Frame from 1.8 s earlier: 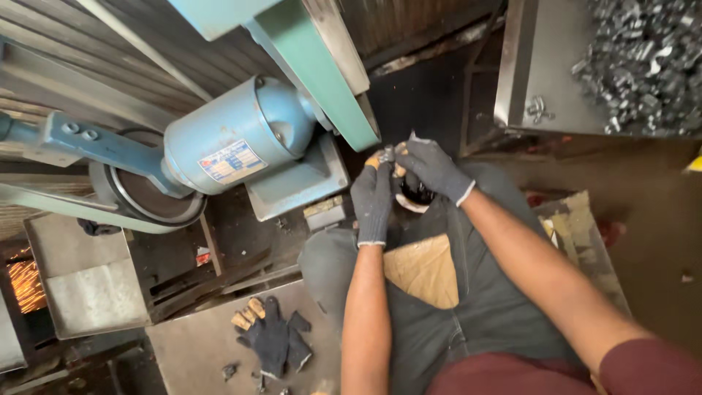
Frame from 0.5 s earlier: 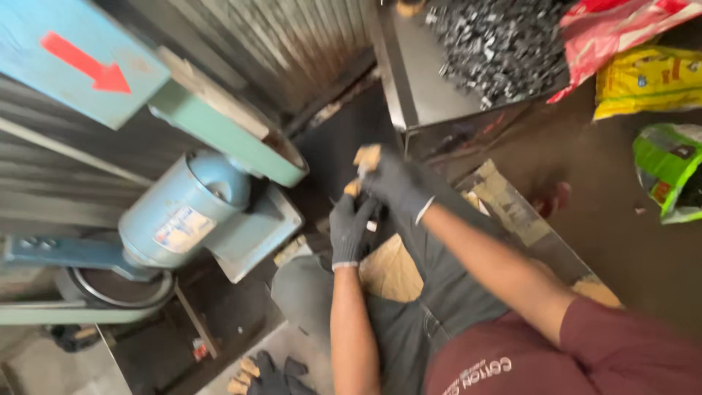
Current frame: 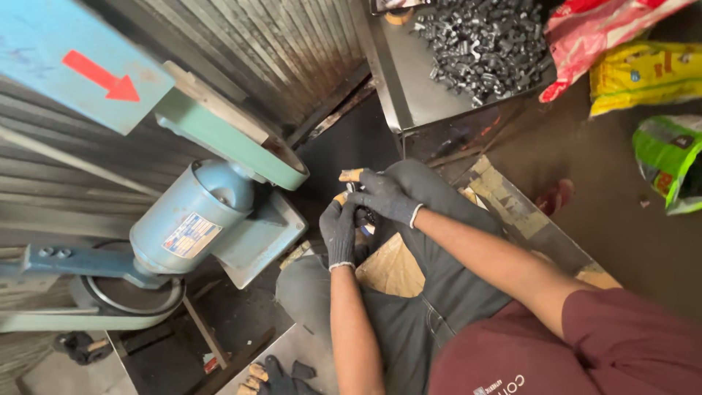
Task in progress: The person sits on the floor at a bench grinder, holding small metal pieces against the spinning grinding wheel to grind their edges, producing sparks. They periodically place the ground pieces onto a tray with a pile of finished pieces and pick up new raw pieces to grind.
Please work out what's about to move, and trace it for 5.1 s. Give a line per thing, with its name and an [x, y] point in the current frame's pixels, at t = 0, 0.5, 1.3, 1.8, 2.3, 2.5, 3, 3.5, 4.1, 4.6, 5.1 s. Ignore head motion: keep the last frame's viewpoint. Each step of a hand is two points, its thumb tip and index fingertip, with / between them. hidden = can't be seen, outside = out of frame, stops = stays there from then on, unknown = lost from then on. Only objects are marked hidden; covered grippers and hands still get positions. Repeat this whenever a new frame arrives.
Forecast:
small metal piece: [351, 188] [345, 196] [323, 188] [318, 196] [320, 187] [319, 181] [323, 195] [316, 194] [322, 199] [321, 196] [318, 192]
left hand: [351, 200]/[356, 198] [347, 204]/[350, 200] [324, 198]/[328, 199] [320, 200]/[323, 203] [324, 198]/[327, 205] [321, 191]/[325, 194] [323, 202]/[320, 196] [312, 198]/[320, 197] [317, 204]/[313, 193] [318, 206]/[318, 207] [319, 200]/[325, 205]
right hand: [352, 197]/[345, 178] [348, 204]/[342, 201] [323, 195]/[326, 199] [321, 197]/[323, 197] [329, 194]/[325, 188] [322, 186]/[320, 182] [329, 197]/[328, 189] [319, 190]/[318, 189] [330, 204]/[323, 196] [325, 197]/[329, 199] [328, 191]/[322, 188]

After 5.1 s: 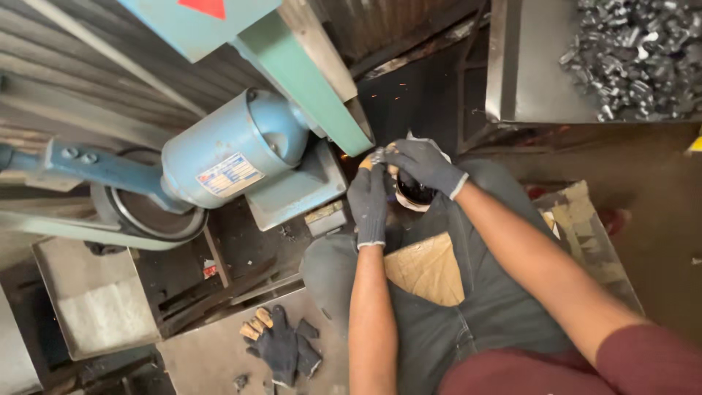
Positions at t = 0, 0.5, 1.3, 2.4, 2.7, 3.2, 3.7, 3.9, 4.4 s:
small metal piece: hidden hidden [522, 83] [408, 176] [406, 172] [375, 164] [370, 160] stops
left hand: [378, 166]/[380, 172] [376, 158]/[376, 158] [433, 181]/[427, 179] [409, 187]/[403, 176] [406, 186]/[406, 175] [375, 170]/[372, 175] [372, 170]/[379, 183] [369, 170]/[372, 181] [373, 167]/[370, 178]
right hand: [390, 159]/[384, 152] [390, 147]/[383, 142] [518, 77]/[519, 71] [410, 174]/[412, 168] [407, 185]/[407, 173] [379, 166]/[371, 162] [377, 167]/[379, 169] [376, 161]/[373, 155] [380, 162]/[379, 156]

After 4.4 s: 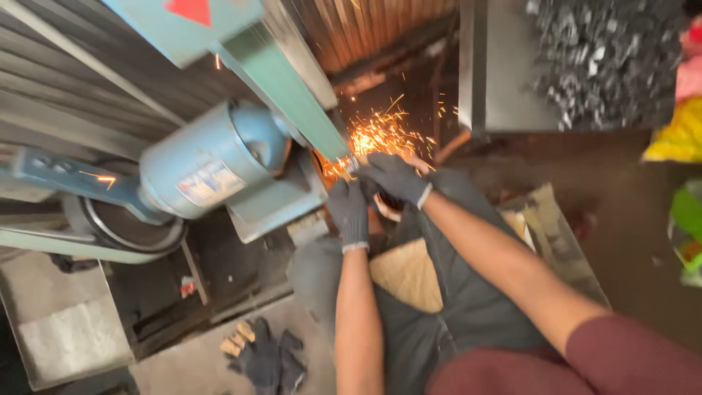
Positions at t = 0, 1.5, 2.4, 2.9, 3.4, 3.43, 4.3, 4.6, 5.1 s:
small metal piece: [353, 165] [366, 154] [354, 166] [363, 162] [366, 178] [367, 180] hidden hidden hidden
small metal piece: hidden hidden hidden hidden hidden hidden [507, 105] [487, 94] [382, 177]
left hand: [356, 176]/[353, 187] [369, 162]/[368, 159] [352, 174]/[353, 191] [360, 170]/[363, 171] [363, 178]/[358, 185] [366, 180]/[361, 184] [403, 207]/[394, 206] [415, 194]/[405, 191] [386, 186]/[381, 181]
right hand: [362, 171]/[361, 165] [375, 156]/[375, 152] [363, 167]/[365, 171] [374, 164]/[374, 163] [395, 155]/[394, 144] [409, 148]/[408, 137] [523, 92]/[532, 89] [475, 99]/[482, 83] [384, 185]/[377, 170]

